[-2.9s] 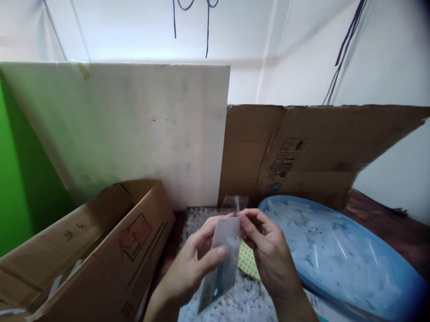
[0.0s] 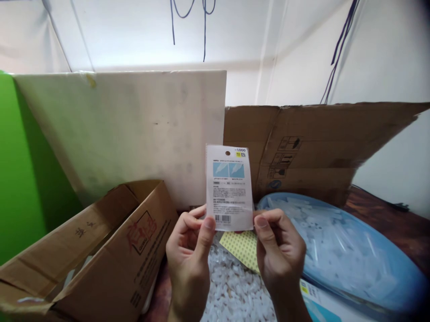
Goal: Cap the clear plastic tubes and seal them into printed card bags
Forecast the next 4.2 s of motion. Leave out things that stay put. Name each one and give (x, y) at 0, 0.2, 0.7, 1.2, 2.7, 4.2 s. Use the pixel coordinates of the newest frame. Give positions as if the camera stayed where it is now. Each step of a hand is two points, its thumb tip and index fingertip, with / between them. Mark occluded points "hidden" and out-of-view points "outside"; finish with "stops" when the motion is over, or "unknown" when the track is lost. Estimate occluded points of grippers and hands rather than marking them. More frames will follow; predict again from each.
clear bag with printed card: (229, 188) (227, 188) (222, 196) (222, 201) (215, 205) (229, 212)
left hand: (209, 218)/(207, 232) (208, 217)/(205, 233) (203, 216)/(198, 241) (203, 214)/(204, 235) (204, 216)/(212, 226) (216, 234)/(245, 236)
right hand: (257, 217)/(256, 226) (256, 217)/(255, 228) (246, 216)/(250, 237) (246, 212)/(249, 234) (259, 204)/(244, 217) (242, 207)/(243, 231)

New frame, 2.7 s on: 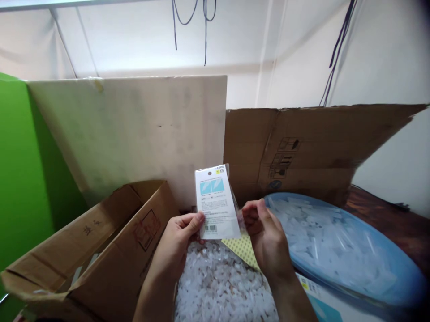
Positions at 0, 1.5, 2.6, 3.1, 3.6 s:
clear bag with printed card: (217, 202) (231, 209) hidden hidden hidden
left hand: (207, 213)/(215, 223) (219, 230)/(247, 230) unknown
right hand: (259, 201)/(245, 214) (243, 204)/(244, 227) unknown

